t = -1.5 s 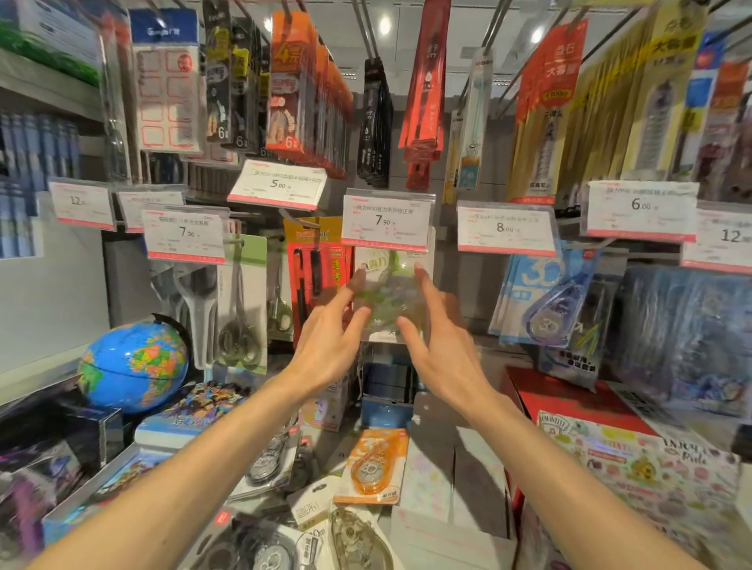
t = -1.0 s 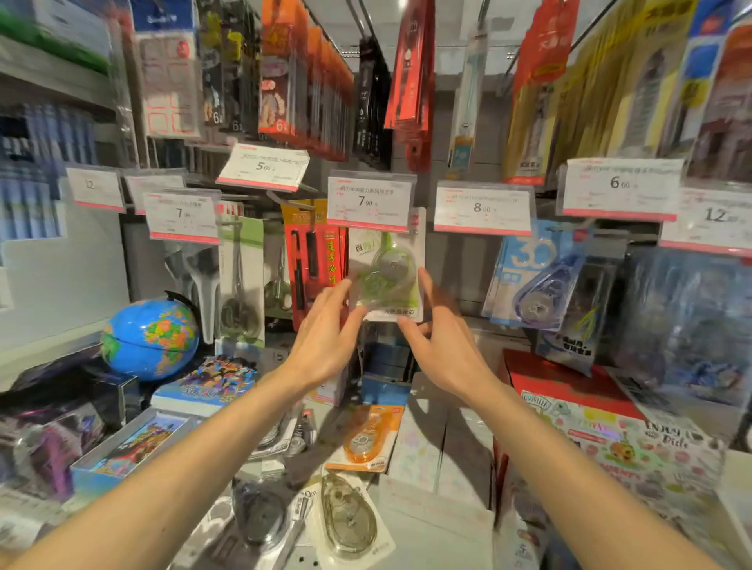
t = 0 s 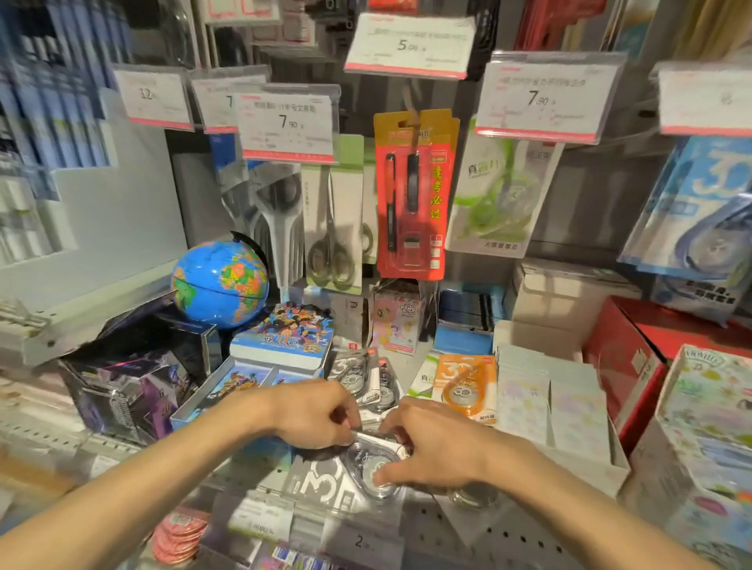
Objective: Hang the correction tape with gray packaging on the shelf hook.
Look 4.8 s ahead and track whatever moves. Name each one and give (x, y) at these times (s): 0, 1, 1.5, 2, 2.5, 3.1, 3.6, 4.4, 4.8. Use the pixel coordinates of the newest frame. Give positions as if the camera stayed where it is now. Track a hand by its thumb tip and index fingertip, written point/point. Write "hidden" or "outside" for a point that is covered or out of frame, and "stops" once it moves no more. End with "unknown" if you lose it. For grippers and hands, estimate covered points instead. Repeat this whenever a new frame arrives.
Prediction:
gray correction tape pack: (370, 464) (490, 351) outside outside (681, 211) (647, 217) (622, 213) (591, 209) (591, 209)
price tag marked 8.00: (709, 100) (709, 100) (709, 100) outside (732, 81) (695, 118) stops
left hand: (353, 434)/(358, 429) (419, 323)/(424, 303) (661, 211)/(661, 201) (725, 122)/(751, 40) (685, 154)/(716, 81) (631, 232)/(636, 185) (612, 231)/(612, 159) (514, 281)/(505, 235) (364, 334)/(366, 302)
right hand: (371, 476)/(390, 439) (505, 375)/(523, 348) (740, 316)/(741, 281) outside (691, 213)/(710, 189) (656, 233)/(712, 179) (638, 243)/(660, 195) (595, 277)/(636, 239) (457, 350)/(506, 319)

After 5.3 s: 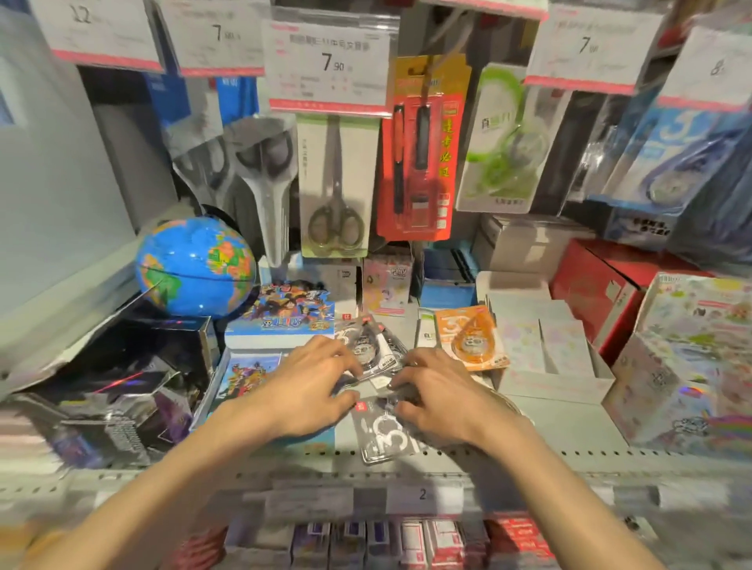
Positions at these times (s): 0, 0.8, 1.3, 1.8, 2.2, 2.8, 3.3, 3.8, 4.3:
gray correction tape pack: (390, 425) (360, 352) (343, 324) (472, 309) (649, 286) outside (718, 153) (662, 156) (618, 170)
price tag marked 8.00: (712, 68) (712, 68) (712, 68) (712, 68) (712, 68) (712, 68) outside (735, 48) (697, 71)
left hand: (360, 388)/(363, 368) (326, 321)/(335, 315) (316, 335)/(317, 329) (427, 313)/(429, 306) (582, 290)/(580, 283) (692, 133)/(665, 101) (743, 71)/outside (710, 103)/(740, 46) (624, 189)/(628, 149)
right hand: (392, 402)/(390, 380) (362, 332)/(380, 325) (353, 313)/(369, 298) (476, 307)/(494, 285) (644, 293)/(655, 250) outside outside (708, 140)/(709, 109) (662, 153)/(667, 124)

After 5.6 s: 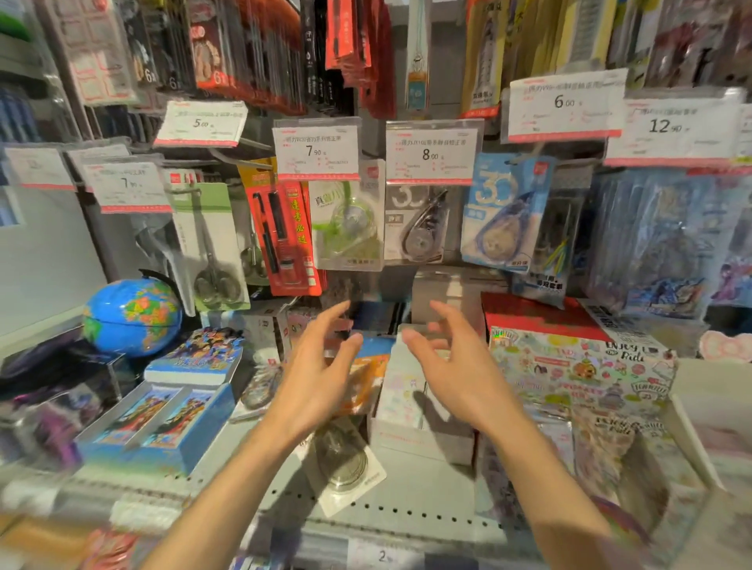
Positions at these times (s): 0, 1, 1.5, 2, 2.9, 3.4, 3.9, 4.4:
gray correction tape pack: (259, 390) (259, 390) (258, 390) (243, 387) (269, 374) (391, 341) (464, 317) (497, 248)
left hand: (357, 332)/(351, 298) (211, 377)/(225, 345) (203, 382)/(218, 355) (208, 379)/(221, 355) (249, 378)/(250, 339) (364, 348)/(355, 301) (430, 323)/(425, 274) (416, 219)/(401, 170)
right hand: (406, 327)/(430, 294) (268, 392)/(293, 370) (246, 381)/(280, 382) (259, 383)/(280, 365) (276, 384)/(290, 353) (410, 352)/(419, 315) (459, 343)/(488, 276) (486, 287)/(529, 200)

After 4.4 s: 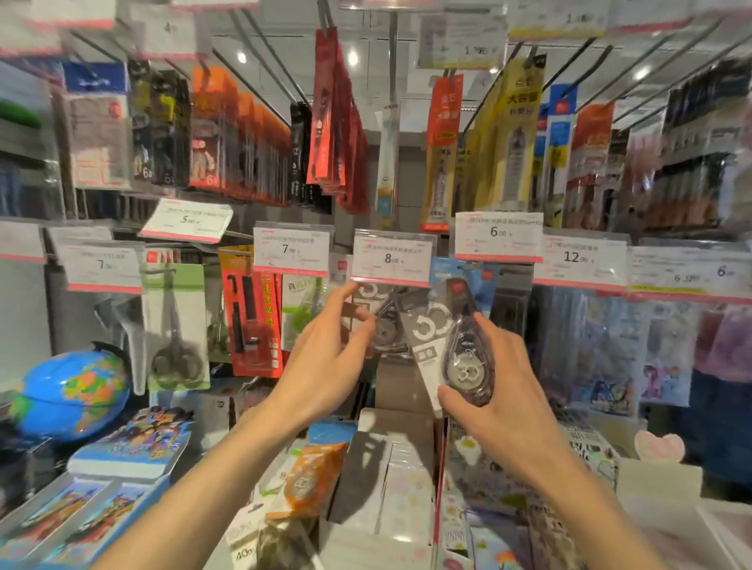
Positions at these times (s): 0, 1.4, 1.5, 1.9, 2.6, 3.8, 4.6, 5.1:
gray correction tape pack: (449, 347) (392, 324) (391, 322) (386, 320) (374, 315) stops
gray correction tape pack: (222, 492) (222, 492) (222, 492) (222, 492) (222, 492) (215, 484) (177, 463) (214, 478)
left hand: (376, 318)/(365, 274) (364, 342)/(366, 304) (362, 338)/(366, 299) (360, 347)/(359, 305) (257, 528)/(261, 487) (144, 472)/(164, 441) (161, 446)/(173, 433) (192, 457)/(204, 441)
right hand: (439, 384)/(474, 307) (401, 345)/(420, 293) (400, 346)/(417, 291) (390, 353)/(403, 316) (327, 530)/(339, 478) (207, 490)/(234, 474) (157, 465)/(210, 418) (220, 465)/(254, 438)

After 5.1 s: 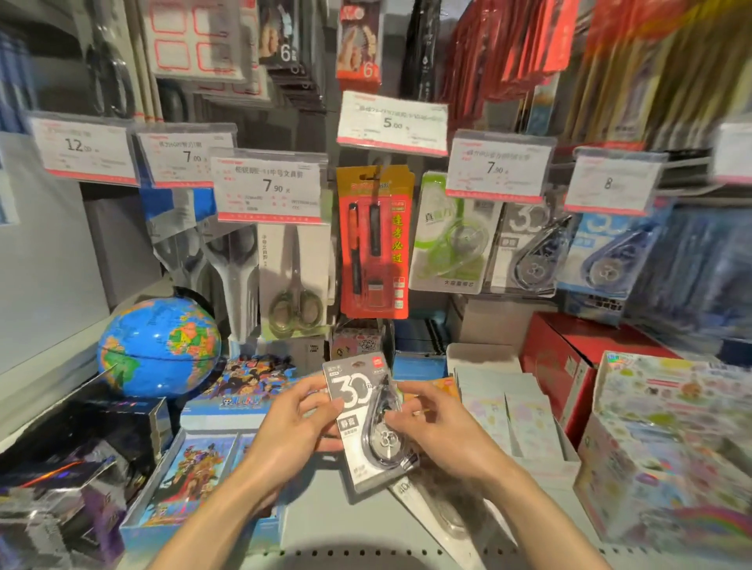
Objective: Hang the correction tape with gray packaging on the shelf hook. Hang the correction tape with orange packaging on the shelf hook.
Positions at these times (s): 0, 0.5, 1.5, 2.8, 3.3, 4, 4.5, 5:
gray correction tape pack: (371, 423) (581, 369) (608, 251) (546, 251) (542, 254) (535, 244) stops
orange correction tape pack: (444, 389) (444, 389) (444, 389) (444, 389) (444, 389) (435, 416) (433, 412) (451, 391)
price tag marked 8.00: (613, 183) (613, 183) (644, 156) (628, 176) stops
left hand: (343, 405)/(346, 388) (541, 353)/(538, 335) (617, 197)/(622, 154) (520, 270)/(521, 218) (523, 296)/(517, 246) (411, 413)/(401, 394) (414, 421)/(412, 402) (424, 407)/(425, 382)
right hand: (384, 411)/(395, 382) (592, 372)/(589, 346) (640, 252)/(641, 226) (567, 280)/(566, 270) (568, 296)/(566, 280) (465, 406)/(472, 412) (446, 416)/(456, 405) (472, 403)/(477, 383)

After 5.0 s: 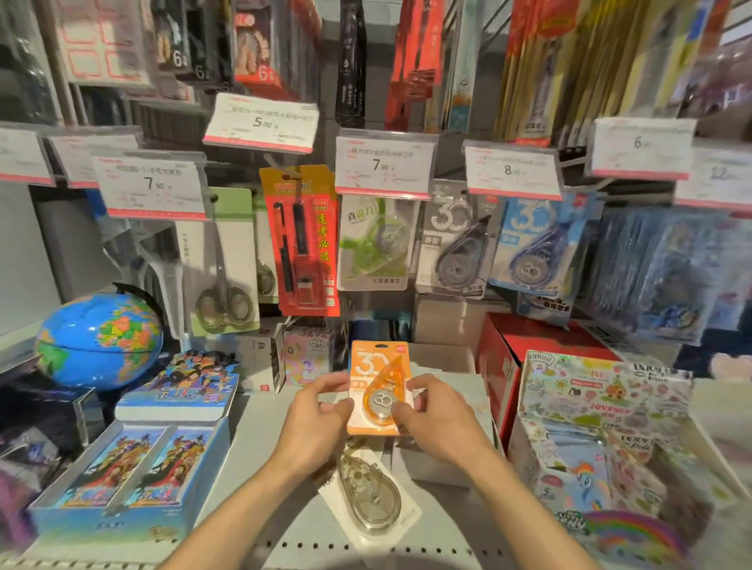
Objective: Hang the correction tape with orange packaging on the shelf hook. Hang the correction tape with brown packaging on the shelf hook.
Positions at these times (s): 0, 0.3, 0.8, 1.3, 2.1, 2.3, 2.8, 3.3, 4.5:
orange correction tape pack: (380, 388) (442, 370) (620, 314) (673, 265) (613, 252) (594, 251) (554, 246) (540, 245) (540, 245)
brown correction tape pack: (369, 494) (369, 494) (369, 494) (369, 494) (369, 494) (369, 494) (369, 494) (369, 494) (353, 490)
left hand: (348, 403)/(352, 378) (406, 383)/(404, 347) (564, 325)/(576, 292) (612, 231)/(605, 162) (580, 260)/(596, 187) (562, 288)/(573, 229) (536, 286)/(526, 237) (499, 302)/(484, 249) (309, 463)/(294, 426)
right hand: (394, 400)/(407, 381) (463, 378)/(465, 353) (634, 342)/(648, 308) (688, 305)/(716, 268) (629, 284)/(647, 244) (617, 283)/(632, 240) (586, 276)/(586, 243) (560, 291)/(585, 252) (345, 496)/(377, 466)

